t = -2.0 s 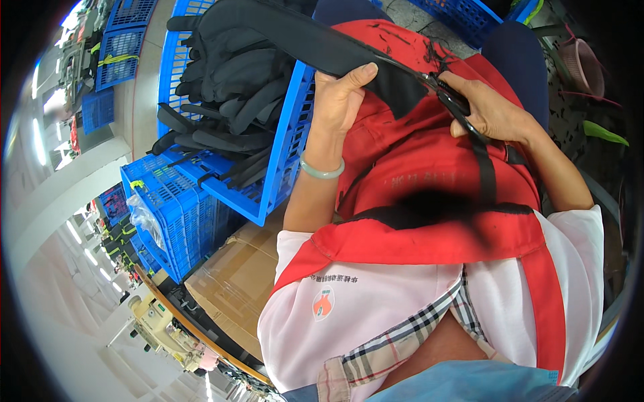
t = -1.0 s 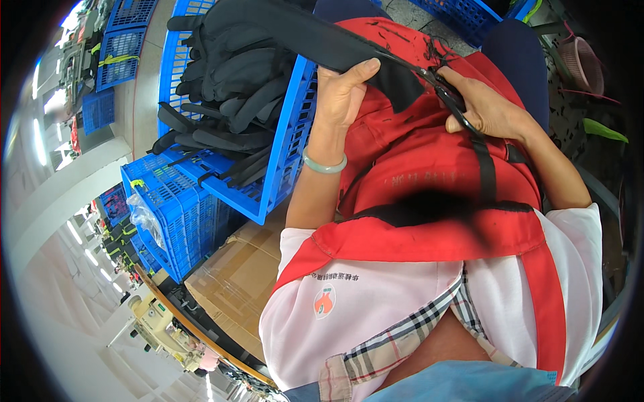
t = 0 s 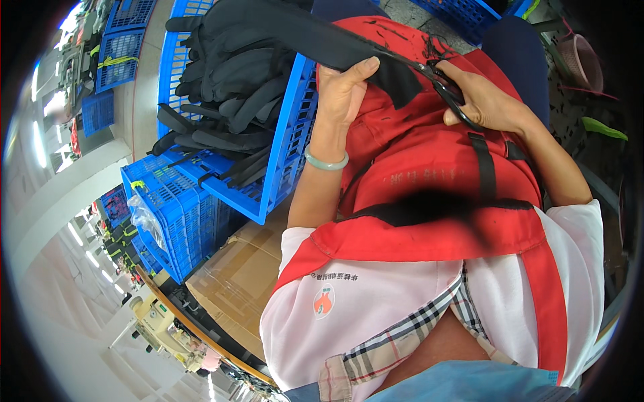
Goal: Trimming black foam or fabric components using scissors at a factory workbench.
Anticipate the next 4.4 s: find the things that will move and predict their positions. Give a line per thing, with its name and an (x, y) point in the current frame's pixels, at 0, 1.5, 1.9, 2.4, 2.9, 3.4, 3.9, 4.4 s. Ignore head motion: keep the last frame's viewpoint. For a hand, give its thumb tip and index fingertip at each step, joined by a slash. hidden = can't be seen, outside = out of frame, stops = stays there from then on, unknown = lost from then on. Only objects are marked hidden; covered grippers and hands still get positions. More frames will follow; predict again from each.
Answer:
black curved padded strap: (312, 36) (329, 35) (319, 42) (313, 43) (311, 42) (319, 38) (318, 34) (326, 37)
black-handled scissors: (432, 75) (433, 78) (426, 60) (440, 71) (437, 82) (429, 79) (421, 74) (424, 73)
left hand: (375, 64)/(361, 46) (393, 74)/(387, 46) (390, 65)/(375, 37) (368, 66)/(354, 46) (375, 67)/(362, 50) (382, 69)/(373, 51) (372, 62)/(365, 48) (361, 58)/(351, 41)
right hand: (438, 117)/(439, 83) (438, 47)/(434, 51) (429, 85)/(420, 55) (451, 115)/(448, 74) (445, 121)/(446, 87) (431, 107)/(435, 76) (423, 110)/(427, 76) (427, 98)/(437, 83)

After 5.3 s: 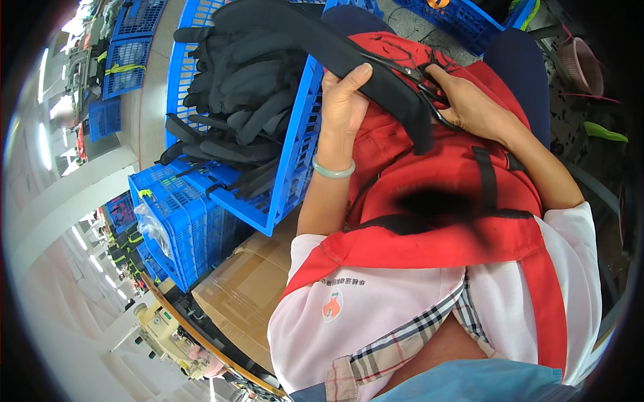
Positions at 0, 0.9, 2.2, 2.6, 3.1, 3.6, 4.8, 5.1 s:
black curved padded strap: (337, 52) (337, 52) (339, 57) (339, 53) (336, 53) (340, 54) (312, 38) (324, 37)
black-handled scissors: (420, 82) (410, 75) (415, 76) (410, 73) (408, 68) (414, 74) (420, 64) (417, 64)
left hand: (365, 68)/(358, 51) (363, 63)/(354, 50) (359, 67)/(352, 52) (354, 62)/(344, 49) (353, 61)/(344, 47) (362, 65)/(347, 48) (354, 48)/(345, 40) (358, 50)/(351, 40)
right hand: (421, 113)/(425, 76) (419, 104)/(415, 69) (422, 97)/(419, 72) (422, 105)/(414, 66) (428, 99)/(420, 70) (426, 98)/(419, 67) (427, 93)/(429, 64) (419, 95)/(424, 64)

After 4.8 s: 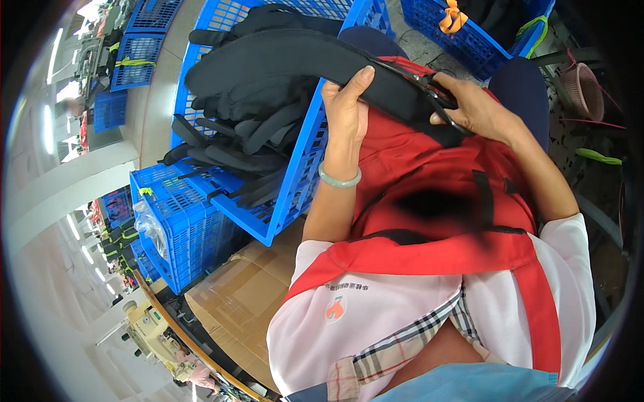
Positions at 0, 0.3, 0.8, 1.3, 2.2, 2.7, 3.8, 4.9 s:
black curved padded strap: (330, 58) (342, 58) (340, 59) (340, 61) (343, 69) (334, 60) (328, 49) (337, 23)
black-handled scissors: (429, 90) (427, 91) (425, 92) (420, 93) (423, 98) (416, 90) (416, 77) (434, 41)
left hand: (369, 71)/(362, 63) (373, 73)/(366, 63) (379, 79)/(374, 65) (372, 78)/(364, 64) (370, 82)/(361, 67) (352, 66)/(344, 54) (365, 58)/(357, 45) (389, 37)/(374, 19)
right hand: (433, 120)/(437, 91) (426, 121)/(432, 90) (419, 117)/(430, 96) (417, 125)/(425, 94) (419, 126)/(425, 103) (412, 117)/(421, 97) (417, 107)/(428, 86) (430, 79)/(447, 57)

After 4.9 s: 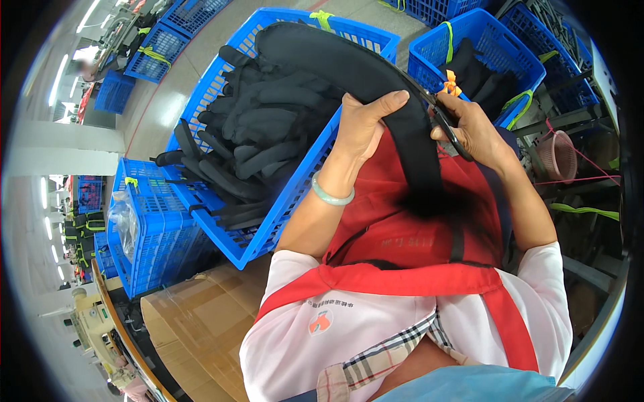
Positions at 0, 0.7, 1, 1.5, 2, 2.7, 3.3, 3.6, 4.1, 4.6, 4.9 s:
black curved padded strap: (370, 76) (382, 66) (376, 52) (376, 200) (381, 200) (374, 203) (377, 203) (377, 203) (376, 209) (379, 210) (380, 213)
black-handled scissors: (434, 106) (437, 99) (437, 81) (449, 108) (451, 117) (428, 151) (441, 154) (445, 160) (453, 168) (463, 161) (470, 162)
left hand: (405, 97)/(397, 81) (400, 81)/(392, 63) (368, 37)/(357, 21) (398, 168)/(395, 148) (416, 138)/(419, 132) (395, 121)/(396, 114) (405, 129)/(406, 122) (407, 132)/(408, 124) (415, 148)/(418, 140) (422, 156)/(425, 148) (427, 163)/(431, 154)
right hand: (425, 134)/(440, 120) (431, 130)/(449, 112) (432, 112)/(440, 105) (420, 127)/(433, 123) (436, 134)/(442, 132) (420, 181)/(439, 162) (434, 180)/(447, 163) (438, 183)/(448, 176) (450, 190)/(455, 188) (461, 192)/(471, 167) (469, 194)/(481, 169)

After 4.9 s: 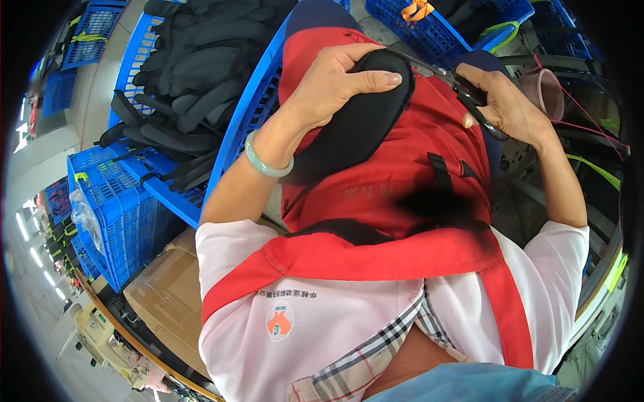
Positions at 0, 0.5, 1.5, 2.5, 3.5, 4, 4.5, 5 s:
black curved padded strap: (337, 149) (343, 150) (343, 150) (294, 9) (285, 29) (291, 34) (284, 36) (298, 39)
black-handled scissors: (454, 82) (463, 73) (461, 53) (481, 11) (408, 98) (405, 99) (397, 97) (388, 92)
left hand: (396, 81)/(400, 70) (408, 90)/(411, 77) (416, 96)/(418, 85) (394, 144)/(405, 125) (339, 79)/(330, 46) (344, 80)/(335, 50) (347, 86)/(342, 59) (336, 73)/(328, 51)
right hand: (454, 122)/(468, 93) (470, 113)/(479, 71) (479, 89)/(475, 35) (449, 21)/(441, 19) (414, 148)/(414, 101) (405, 138)/(414, 110) (393, 129)/(408, 112) (386, 131)/(394, 97)

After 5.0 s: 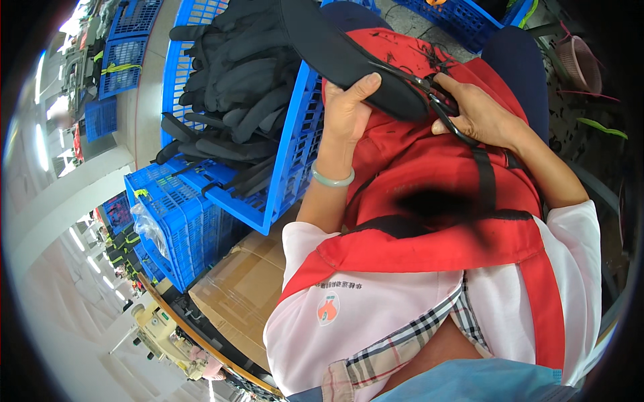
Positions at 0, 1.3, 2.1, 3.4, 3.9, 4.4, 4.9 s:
black-handled scissors: (427, 88) (416, 82) (426, 82) (418, 79) (416, 79) (412, 76) (410, 75)
left hand: (372, 78)/(360, 57) (366, 72)/(352, 52) (361, 66)/(348, 48) (361, 69)/(348, 52) (366, 71)/(352, 54) (370, 73)/(353, 52) (360, 62)/(350, 46)
right hand: (430, 130)/(435, 92) (418, 119)/(423, 78) (435, 131)/(430, 80) (430, 123)/(425, 73) (431, 109)/(424, 77) (423, 99)/(423, 78) (416, 95)/(423, 78)

